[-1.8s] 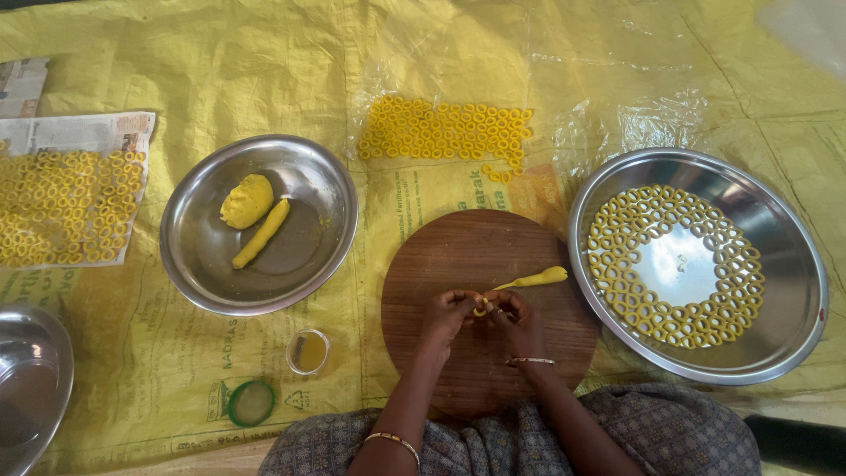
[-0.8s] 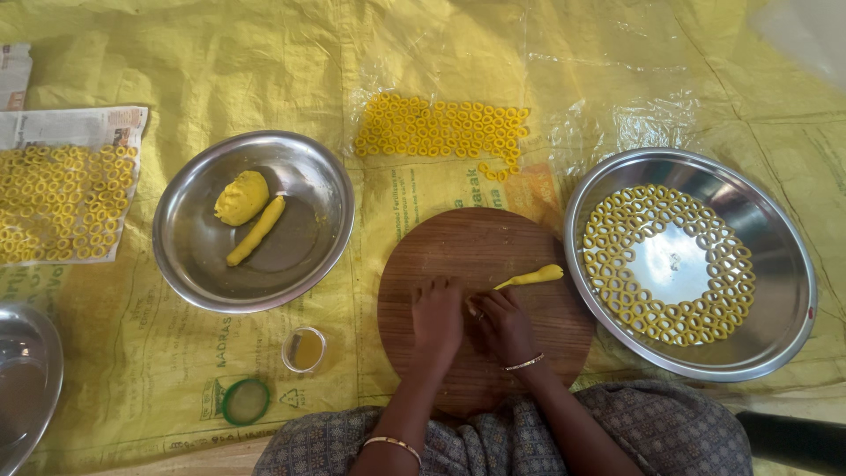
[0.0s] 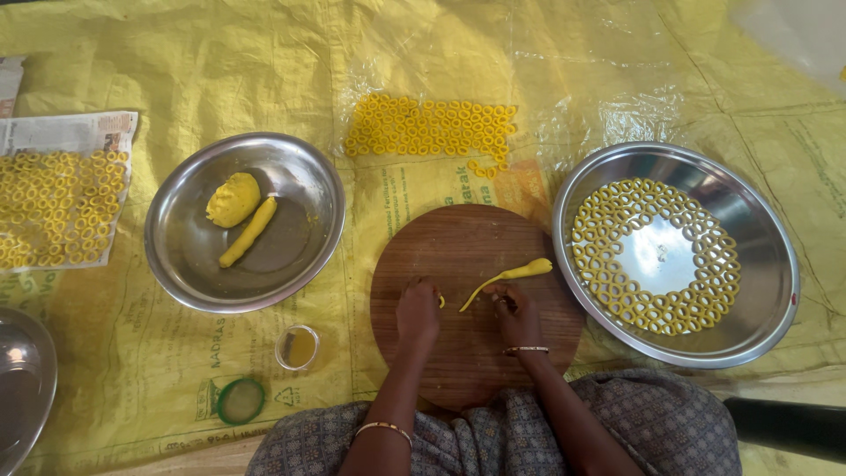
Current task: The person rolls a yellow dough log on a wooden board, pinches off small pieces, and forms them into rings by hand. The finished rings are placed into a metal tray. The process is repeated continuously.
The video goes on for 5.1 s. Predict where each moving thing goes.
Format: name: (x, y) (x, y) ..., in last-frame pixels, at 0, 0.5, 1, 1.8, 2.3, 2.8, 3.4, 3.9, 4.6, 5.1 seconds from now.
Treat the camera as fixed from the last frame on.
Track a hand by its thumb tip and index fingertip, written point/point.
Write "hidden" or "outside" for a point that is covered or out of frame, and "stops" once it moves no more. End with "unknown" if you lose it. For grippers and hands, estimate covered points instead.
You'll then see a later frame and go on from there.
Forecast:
small yellow dough ring: (440, 300) (437, 283) (428, 281) stops
small yellow dough ring: hidden hidden hidden hidden hidden (491, 289) (489, 292) (483, 287) (475, 280) (491, 285)
left hand: (432, 293)/(435, 291) (429, 297)/(433, 276) (415, 285)/(415, 274) (479, 288)/(474, 289) (482, 276)/(477, 284) (483, 280)/(486, 280) (487, 284)/(488, 279) (488, 289)/(486, 286) (475, 273)/(471, 268) (488, 279)/(488, 275)
right hand: (494, 299)/(488, 292) (496, 297)/(488, 290) (496, 297)/(488, 290) (483, 308)/(485, 294) (495, 302)/(490, 294) (503, 292)/(507, 284) (499, 291)/(496, 284) (507, 296)/(499, 273) (499, 297)/(495, 282) (499, 288)/(496, 282)

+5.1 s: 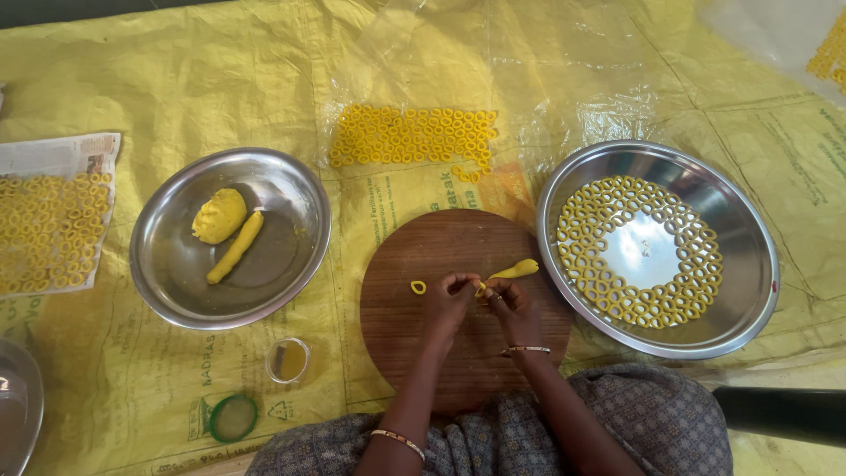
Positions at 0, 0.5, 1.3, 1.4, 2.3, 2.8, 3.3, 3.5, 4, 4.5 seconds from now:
small yellow dough ring: (480, 288) (483, 291) (479, 291) (480, 291) (483, 291) (632, 248) (605, 257) (607, 256) (608, 262) hidden
left hand: (476, 282)/(477, 278) (477, 284)/(479, 285) (472, 283)/(475, 277) (473, 282)/(478, 280) (475, 290)/(473, 284) (469, 353)/(465, 308) (470, 353)/(462, 315) stops
right hand: (487, 291)/(485, 285) (495, 288)/(489, 284) (492, 291)/(483, 285) (490, 292)/(482, 286) (496, 300)/(497, 286) (631, 247)/(636, 248) (606, 255)/(613, 253) (604, 255)/(612, 256) (620, 258)/(616, 258) (610, 263)/(609, 259)

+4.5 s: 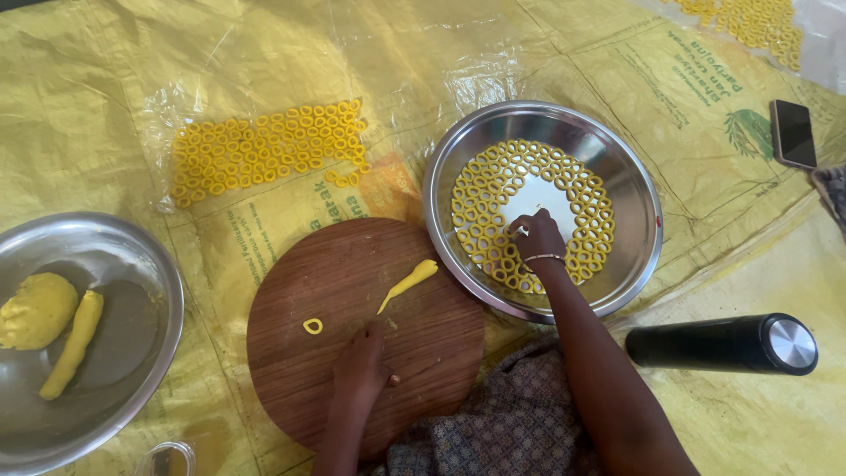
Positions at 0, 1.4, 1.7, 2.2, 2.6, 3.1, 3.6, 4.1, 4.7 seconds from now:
small yellow dough ring: (313, 325) (313, 325) (317, 328) (313, 321) (498, 213) (523, 236) (525, 240) (524, 240) hidden
left hand: (394, 377)/(378, 339) (405, 375)/(385, 331) (409, 376)/(392, 338) (411, 372)/(390, 331) (400, 378)/(384, 328) (394, 378)/(379, 336) (394, 373)/(378, 344) (395, 373)/(379, 344) (397, 379)/(380, 345)
right hand: (515, 237)/(513, 233) (381, 293)/(366, 288) (322, 323)/(305, 321) (323, 317)/(315, 312) (495, 218)/(498, 212) (528, 232)/(533, 230) (526, 233)/(529, 233) (524, 236)/(530, 237) (533, 235)/(530, 231)

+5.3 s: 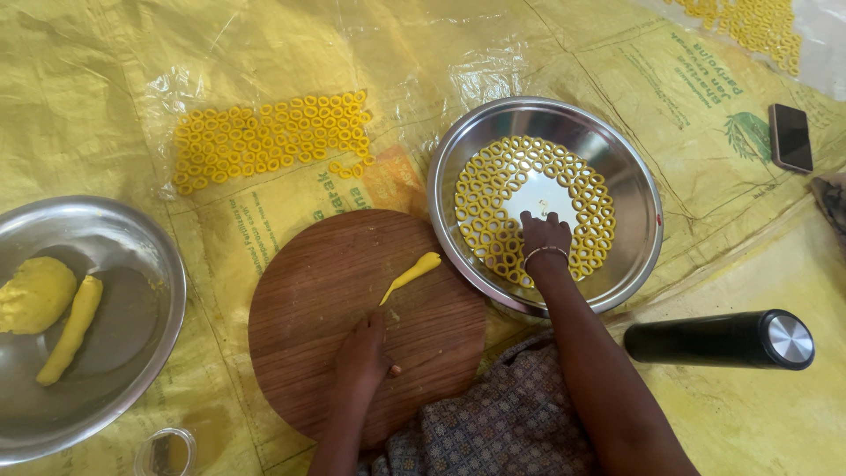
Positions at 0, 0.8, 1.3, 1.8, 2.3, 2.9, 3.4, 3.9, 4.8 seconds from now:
tapered yellow dough log: (412, 272) (412, 272) (412, 272) (412, 272) (402, 285) (361, 343) (351, 314) (359, 304) (356, 319)
left hand: (395, 368)/(381, 333) (395, 370)/(379, 321) (395, 370)/(379, 320) (395, 370)/(380, 324) (394, 361)/(374, 322) (315, 374)/(286, 338) (342, 373)/(304, 337) (339, 360)/(301, 331) (338, 368)/(304, 335)
right hand: (533, 238)/(527, 224) (528, 242)/(527, 227) (539, 235)/(534, 221) (478, 248)/(467, 235) (437, 275)/(414, 260) (388, 329)/(367, 308) (355, 337)/(344, 294) (388, 310)/(373, 286) (381, 323)/(362, 292)

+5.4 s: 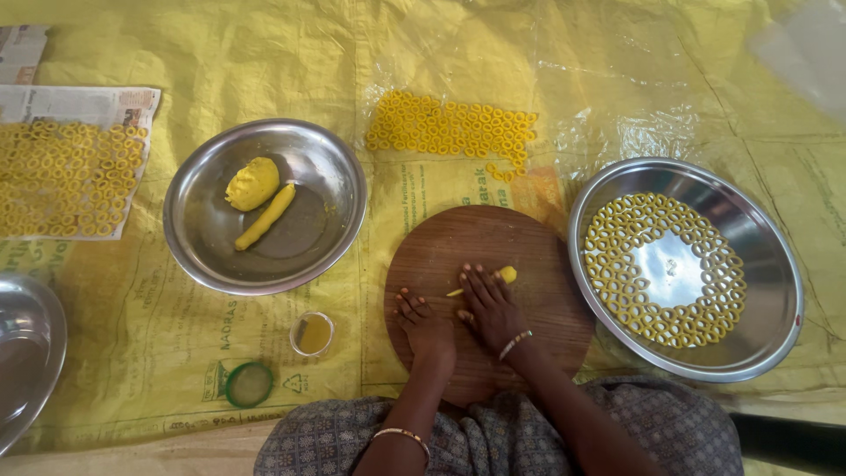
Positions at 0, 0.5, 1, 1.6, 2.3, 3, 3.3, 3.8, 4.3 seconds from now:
tapered yellow dough log: (486, 282) (486, 280) (489, 286) (491, 284) (499, 297) (495, 286) (498, 295) stops
left hand: (439, 345)/(420, 305) (437, 349)/(426, 324) (435, 345)/(421, 311) (435, 335)/(415, 298) (433, 347)/(416, 304) (429, 350)/(414, 304) (429, 350)/(415, 304) (429, 345)/(414, 301) (429, 360)/(415, 309)
right hand: (459, 312)/(464, 274) (457, 306)/(465, 266) (467, 313)/(471, 275) (462, 309)/(470, 270) (477, 337)/(485, 295) (473, 309)/(483, 272) (480, 332)/(489, 292) (481, 326)/(495, 286) (481, 316)/(498, 278)

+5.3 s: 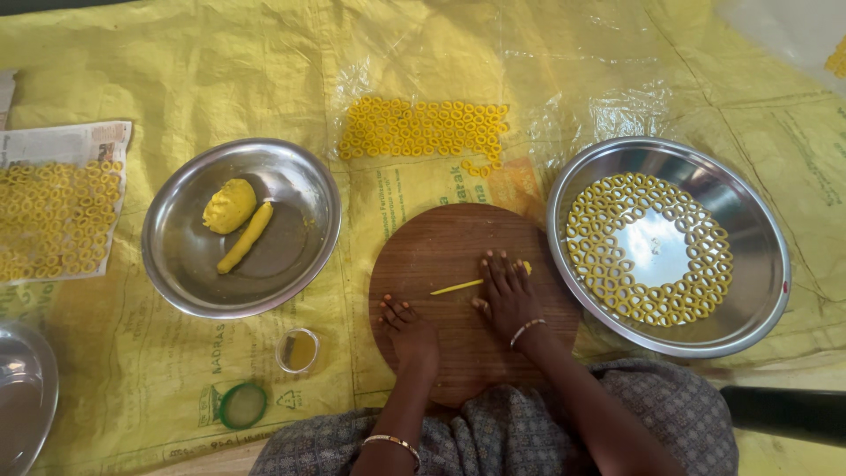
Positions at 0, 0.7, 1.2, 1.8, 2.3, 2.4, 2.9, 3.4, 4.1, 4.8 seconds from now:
left hand: (417, 343)/(401, 301) (418, 343)/(401, 301) (423, 343)/(402, 304) (428, 338)/(403, 304) (427, 342)/(401, 299) (430, 343)/(402, 301) (438, 333)/(403, 302) (446, 333)/(404, 301) (427, 341)/(403, 299) (428, 344)/(403, 301)
right hand: (475, 300)/(487, 260) (486, 311)/(496, 270) (453, 333)/(454, 291) (449, 334)/(452, 292) (442, 318)/(448, 278) (444, 332)/(450, 290) (444, 333)/(449, 293) (441, 332)/(439, 292) (452, 316)/(456, 276) (460, 323)/(466, 283)

